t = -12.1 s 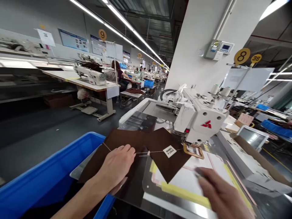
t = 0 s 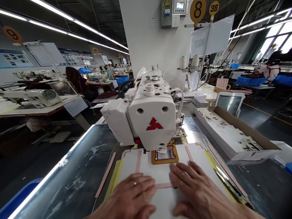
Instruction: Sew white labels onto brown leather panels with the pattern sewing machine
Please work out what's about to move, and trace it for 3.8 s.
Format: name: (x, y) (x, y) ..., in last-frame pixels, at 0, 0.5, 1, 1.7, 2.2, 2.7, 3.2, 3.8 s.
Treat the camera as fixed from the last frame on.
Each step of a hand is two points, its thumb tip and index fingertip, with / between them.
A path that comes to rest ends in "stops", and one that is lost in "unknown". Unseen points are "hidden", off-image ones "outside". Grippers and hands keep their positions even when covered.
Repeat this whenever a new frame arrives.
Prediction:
left hand: (148, 205)/(156, 191) (162, 207)/(162, 170) (148, 197)/(155, 190) (147, 199)/(155, 176) (158, 200)/(161, 163) (156, 195)/(162, 163) (153, 190)/(161, 164) (155, 190)/(161, 162)
right hand: (174, 214)/(172, 177) (175, 205)/(171, 167) (174, 206)/(165, 176) (172, 218)/(165, 186) outside/(166, 176) (171, 218)/(165, 171) (168, 210)/(166, 167) outside/(159, 166)

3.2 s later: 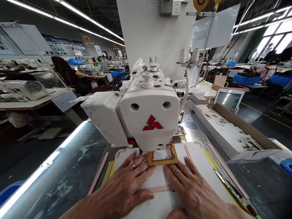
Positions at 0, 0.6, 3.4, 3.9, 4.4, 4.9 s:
plain brown leather panel: hidden hidden outside outside (162, 199) (164, 193)
left hand: (149, 193)/(158, 166) (152, 194)/(158, 163) outside unknown
right hand: (166, 216)/(164, 169) outside/(156, 168) unknown

